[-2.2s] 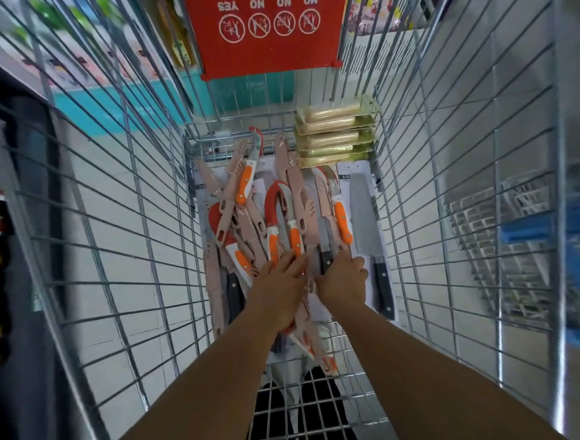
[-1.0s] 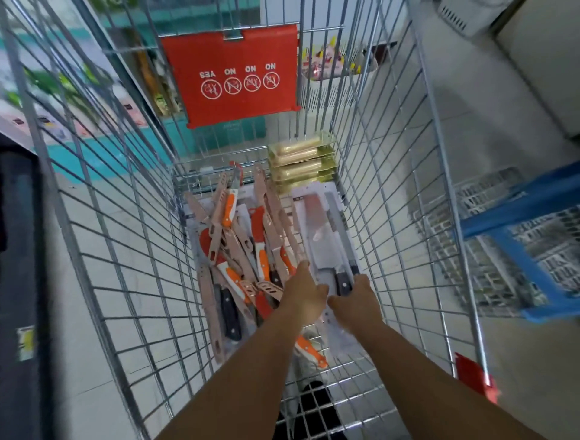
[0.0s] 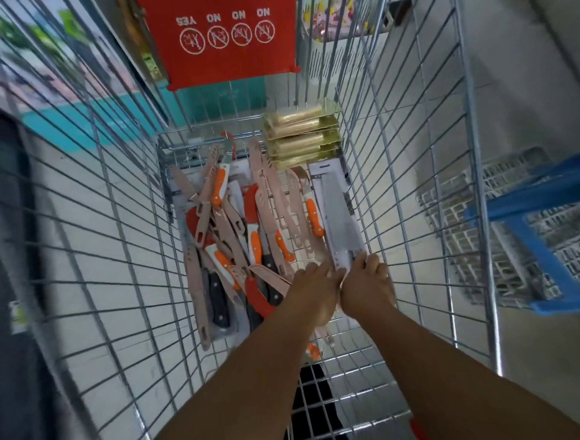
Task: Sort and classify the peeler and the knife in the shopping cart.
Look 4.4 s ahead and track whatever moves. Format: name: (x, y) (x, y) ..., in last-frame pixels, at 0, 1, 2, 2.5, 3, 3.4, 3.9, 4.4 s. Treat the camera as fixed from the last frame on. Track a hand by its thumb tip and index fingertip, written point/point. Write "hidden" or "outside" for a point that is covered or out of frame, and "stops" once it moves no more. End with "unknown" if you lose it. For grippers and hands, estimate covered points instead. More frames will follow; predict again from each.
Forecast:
packaged black-handled kitchen knife: hidden hidden (259, 273) (259, 272) (243, 300) (234, 313) (256, 301) (298, 260)
packaged black-handled cleaver: hidden (264, 257) (276, 253) (276, 254) (265, 264) (266, 283) (309, 274) (346, 241)
left hand: (324, 298)/(343, 260) (252, 314)/(254, 273) (272, 305)/(262, 318) (293, 312)/(248, 297) (270, 324)/(230, 282) (257, 353)/(246, 313) (277, 352)/(250, 301) (323, 301)/(275, 253)
right hand: (345, 281)/(368, 247) (280, 297)/(276, 283) (278, 295)/(301, 283) (279, 305)/(287, 290) (265, 312)/(284, 273) (271, 328)/(273, 312) (308, 327)/(313, 295) (344, 290)/(357, 259)

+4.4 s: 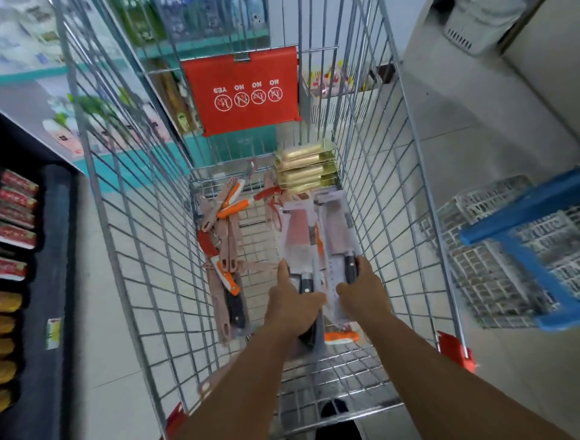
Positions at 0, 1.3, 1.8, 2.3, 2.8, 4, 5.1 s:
packaged black-handled kitchen knife: (302, 263) (337, 241) (335, 236) (311, 241) (315, 234) (337, 226) (323, 249)
packaged black-handled cleaver: (341, 247) hidden hidden (350, 233) stops
bunch of pink sheathed peeler knives: (231, 236) (231, 236) (231, 236) (231, 236) (231, 236) (270, 218) (231, 227)
left hand: (322, 292)/(282, 256) (347, 289)/(333, 260) (317, 287)/(314, 252) (281, 301)/(276, 268) (327, 290)/(301, 261) (326, 248)/(323, 223) (272, 279)/(275, 267)
right hand: (341, 287)/(351, 262) (344, 267)/(350, 248) (334, 272)/(347, 236) (320, 287)/(328, 256) (324, 262)/(325, 261) (326, 263)/(325, 231) (313, 269)/(322, 242)

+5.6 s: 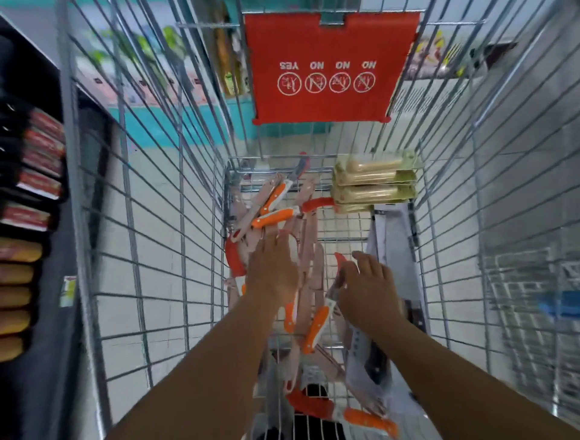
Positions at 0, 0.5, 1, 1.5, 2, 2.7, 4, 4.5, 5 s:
curved knife with orange-white handle: (284, 189) (289, 179) (291, 200) (287, 237) (285, 220) (295, 217) (273, 180) stops
orange-handled curved knife with red sheath: (237, 270) (237, 270) (237, 270) (237, 270) (237, 270) (237, 270) (254, 273) (267, 315) (268, 308)
orange-handled curved knife with red sheath: (295, 211) (301, 207) (302, 226) (308, 250) (314, 251) (290, 235) (268, 188) stops
bunch of pink sheathed peeler knives: (285, 249) (286, 235) (281, 242) (276, 253) (279, 252) (268, 251) (283, 265) stops
left hand: (291, 254)/(284, 226) (288, 209)/(279, 180) (284, 237)/(292, 211) (286, 267)/(285, 254) (282, 254)/(270, 232) (304, 258)/(292, 251) (275, 274)/(258, 259) (265, 316)/(265, 311) (284, 332)/(263, 322)
right hand: (340, 282)/(341, 257) (289, 233)/(301, 203) (293, 256)/(301, 226) (298, 257)/(313, 249) (303, 265)/(323, 252) (282, 235)/(284, 238) (283, 231)/(285, 209) (280, 278)/(285, 278) (321, 320)/(337, 302)

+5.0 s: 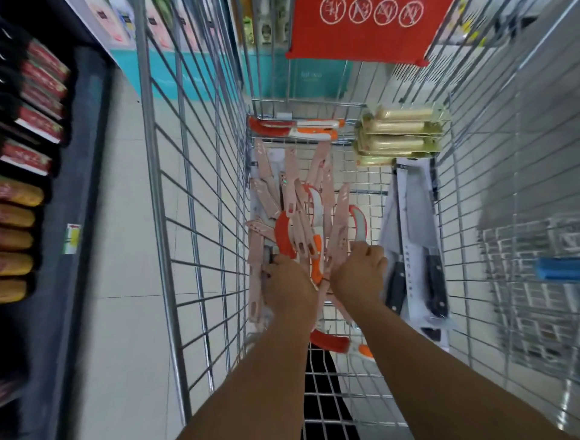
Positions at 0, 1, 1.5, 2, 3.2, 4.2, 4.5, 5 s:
orange-handled curved knife with red sheath: (288, 249) (285, 225) (294, 151) (289, 139) stops
curved knife with orange-white handle: (359, 240) (336, 215) (315, 118) (294, 122) (304, 128) stops
orange-handled curved knife with red sheath: (352, 347) (352, 347) (352, 347) (352, 347) (352, 347) (324, 338) (341, 321) (297, 269)
left hand: (305, 271)/(284, 262) (292, 230)/(290, 229) (306, 156)/(289, 147) (295, 145)/(286, 136) (322, 296)/(333, 257) (288, 325)/(299, 275) (304, 297)/(302, 263) (291, 264)/(298, 268)
right hand: (340, 263)/(356, 247) (343, 235)/(332, 223) (332, 127)/(323, 117) (315, 122)/(303, 119) (348, 302)/(340, 266) (326, 329)/(313, 305) (325, 301)/(323, 299) (330, 239)/(324, 233)

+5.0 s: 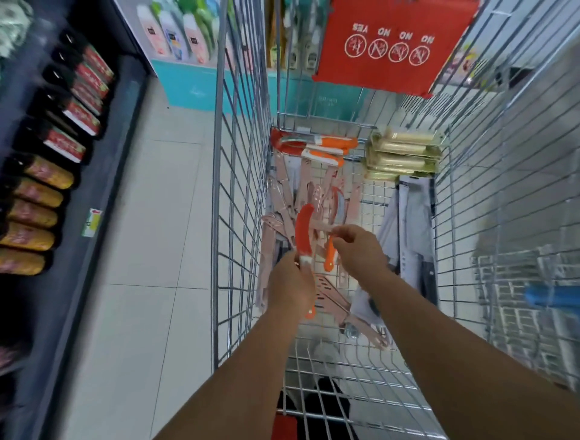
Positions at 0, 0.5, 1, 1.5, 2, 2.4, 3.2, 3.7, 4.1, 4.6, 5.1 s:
curved knife with orange-white handle: (333, 231) (336, 263) (337, 275) (344, 237) (323, 137) (309, 129) (321, 140) stops
orange-handled curved knife with red sheath: (305, 259) (299, 225) (298, 226) (296, 225) (313, 166) (307, 153) stops
bunch of pink sheathed peeler knives: (308, 218) (308, 218) (308, 218) (308, 218) (308, 218) (308, 218) (308, 218) (315, 222) (319, 231) stops
left hand: (301, 253)/(306, 258) (297, 221)/(301, 224) (300, 220)/(300, 224) (300, 221)/(299, 222) (319, 161)/(302, 160) (316, 144)/(304, 138) (307, 203)/(302, 176) (308, 269)/(303, 230) (302, 274)/(277, 256) (286, 282)/(263, 255) (302, 292)/(277, 277)
right hand: (337, 237)/(331, 231) (328, 229)/(338, 241) (340, 264)/(341, 263) (338, 231)/(344, 232) (346, 146)/(339, 129) (330, 138)/(321, 133) (324, 179)/(316, 151) (311, 257)/(306, 228) (322, 269)/(331, 245) (322, 268)/(329, 243) (338, 286)/(338, 273)

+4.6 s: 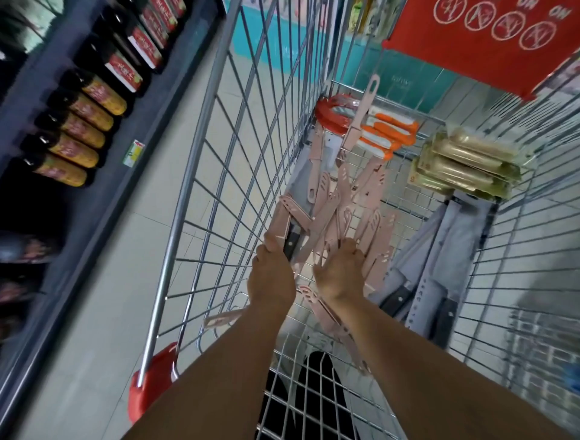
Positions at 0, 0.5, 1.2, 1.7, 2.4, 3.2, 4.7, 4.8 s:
bunch of pink sheathed peeler knives: (335, 222) (339, 226) (353, 234) (348, 245) (323, 266) (330, 261) (339, 217) (339, 217)
pink sheathed peeler knife: (358, 120) (358, 120) (358, 120) (358, 120) (358, 120) (358, 120) (355, 129) (350, 157)
left hand: (282, 268)/(267, 233) (294, 284)/(274, 260) (344, 235)/(311, 193) (331, 269)/(330, 231) (283, 262)/(277, 223) (305, 248)/(318, 222) (346, 122)/(362, 137) (346, 152)/(351, 160)
right hand: (325, 265)/(342, 242) (336, 291)/(342, 277) (351, 242)/(387, 222) (312, 278)/(350, 235) (327, 204)/(328, 169) (327, 248)/(332, 250) (358, 130)/(352, 124) (352, 165)/(348, 154)

